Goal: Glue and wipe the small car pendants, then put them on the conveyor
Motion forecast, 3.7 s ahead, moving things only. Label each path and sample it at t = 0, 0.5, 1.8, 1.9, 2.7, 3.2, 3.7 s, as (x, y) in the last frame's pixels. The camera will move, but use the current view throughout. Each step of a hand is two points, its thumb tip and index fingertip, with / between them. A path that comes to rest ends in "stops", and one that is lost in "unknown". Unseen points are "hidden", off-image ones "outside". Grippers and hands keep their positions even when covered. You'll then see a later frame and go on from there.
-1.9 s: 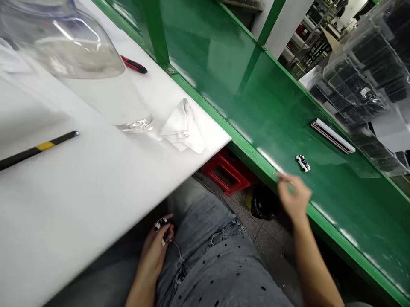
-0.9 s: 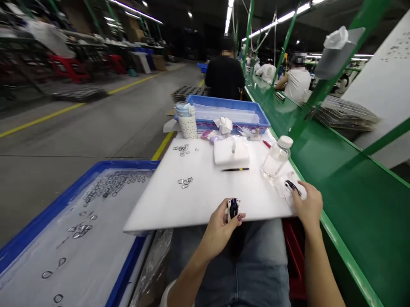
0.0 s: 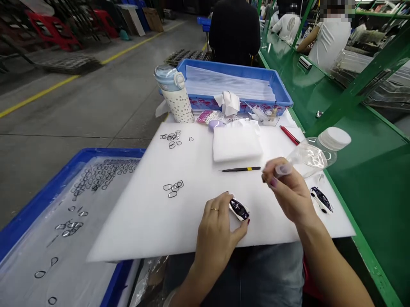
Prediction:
black and white car pendant: (239, 209) (256, 223) (256, 222) (255, 222) (255, 224) (250, 220) (251, 220)
glue syringe: (279, 171) (322, 204) (301, 209) (302, 210) (257, 161) (239, 140) (239, 140)
white wiping tissue: (317, 181) (317, 181) (317, 181) (317, 181) (317, 181) (317, 181) (314, 192)
left hand: (241, 217)/(237, 196) (251, 232)/(257, 209) (257, 226)/(256, 211) (257, 226)/(256, 211) (254, 227)/(256, 210) (247, 226)/(254, 211) (269, 231)/(278, 223)
right hand: (267, 173)/(262, 173) (364, 212)/(303, 215) (328, 190)/(295, 220) (330, 190)/(294, 219) unknown

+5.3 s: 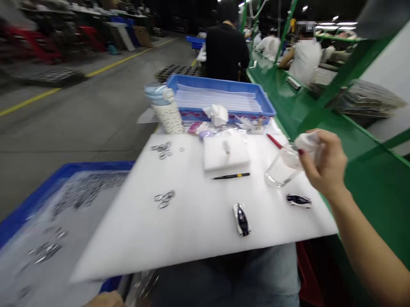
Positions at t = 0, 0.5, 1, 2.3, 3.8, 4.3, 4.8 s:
white wiping tissue: (311, 147) (311, 154) (311, 159) (241, 237) (262, 229) stops
clear bottle with white cap: (290, 162) (295, 154) (298, 148) (283, 142) stops
small black oval ring: (158, 198) (158, 198) (161, 196) (226, 223) hidden hidden hidden

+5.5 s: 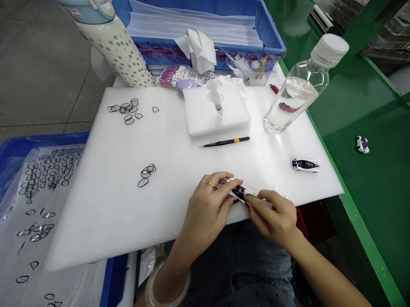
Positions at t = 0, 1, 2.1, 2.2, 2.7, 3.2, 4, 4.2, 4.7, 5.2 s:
black and white car pendant: (241, 193) (370, 193) (383, 217) stops
black and white car pendant: (362, 145) (362, 145) (232, 203) (233, 204) (233, 192) (233, 191) (233, 192) (234, 193) (234, 202) (228, 201)
glue syringe: (217, 101) (217, 101) (233, 99) (249, 90) (283, 176) (278, 172) (275, 179) (257, 145) (232, 101) (232, 101)
white wiping tissue: (251, 195) (277, 156) (277, 156) (277, 156) (277, 156) (277, 156) (277, 156) (279, 155) (285, 153) (291, 157)
left hand: (230, 193)/(241, 181) (220, 194)/(232, 188) (231, 212)/(239, 194) (232, 210)/(238, 193) (232, 197)/(235, 182) (232, 197)/(235, 184) (233, 196)/(234, 181) (232, 201)/(234, 183) (233, 207)/(237, 190) (228, 209)/(236, 191)
right hand: (252, 204)/(247, 199) (372, 183)/(388, 177) (226, 91)/(226, 102) (236, 104)/(232, 108) (315, 147)/(263, 193) (300, 138)/(272, 188) (289, 122)/(274, 195) (348, 55)/(286, 142) (287, 127)/(286, 138) (300, 133)/(305, 146)

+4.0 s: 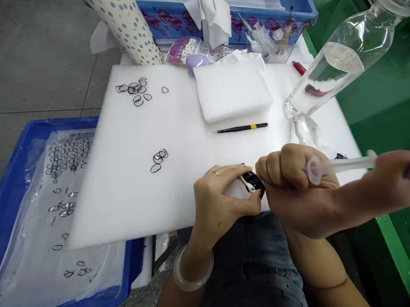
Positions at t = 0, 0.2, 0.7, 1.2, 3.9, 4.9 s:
black and white car pendant: (252, 182) (253, 183) (251, 190) (248, 190) (254, 189) (253, 185)
glue syringe: (317, 170) (290, 127) (255, 74) (255, 74) (255, 74) (257, 134)
white wiping tissue: (305, 130) (308, 137) (310, 142) (310, 147) hidden (296, 141)
clear bottle with white cap: (336, 68) (336, 68) (336, 68) (336, 68) hidden (364, 70)
left hand: (251, 187)/(252, 170) (250, 192)/(252, 172) (249, 198)/(255, 180) (244, 200)/(254, 181) (252, 202)/(253, 177) (259, 193)/(250, 173)

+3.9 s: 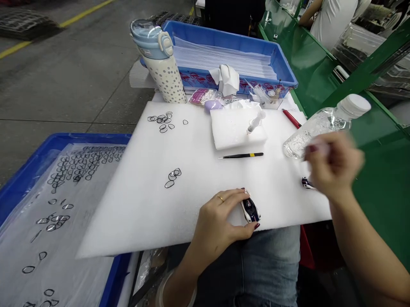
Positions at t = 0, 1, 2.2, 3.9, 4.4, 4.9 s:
black and white car pendant: (250, 209) (249, 202) (253, 207) (249, 197) stops
glue syringe: (256, 122) (255, 165) (284, 119) (261, 119) stops
white wiping tissue: hidden (280, 172) (280, 172) hidden (293, 200) (251, 206)
left hand: (248, 221)/(250, 198) (254, 212)/(247, 194) (250, 218)/(248, 198) (170, 189)/(172, 186) (204, 196)/(200, 189) (241, 210)/(238, 203)

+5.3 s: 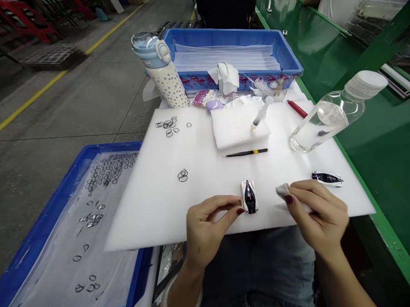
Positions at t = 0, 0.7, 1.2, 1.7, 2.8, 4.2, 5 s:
black and white car pendant: (327, 178) (327, 178) (327, 178) (327, 178) (327, 178) (261, 201) (258, 198)
black and white car pendant: (249, 196) (250, 195) (249, 194) (249, 200) (408, 204) outside outside
glue syringe: (261, 113) (261, 113) (261, 113) (261, 113) (261, 113) (268, 184) (303, 200)
white wiping tissue: (285, 192) (269, 199) (268, 198) (262, 204) (280, 162) stops
left hand: (244, 207)/(243, 200) (247, 200)/(249, 187) (247, 202)/(254, 180) (245, 200)/(251, 188) (244, 203)/(248, 188) (266, 210)/(260, 188) (262, 201)/(257, 187)
right hand: (284, 197)/(278, 194) (260, 197)/(257, 197) (263, 197)/(260, 198) (261, 212)/(256, 205) (396, 202)/outside (273, 183)/(266, 190) (352, 180)/(302, 215)

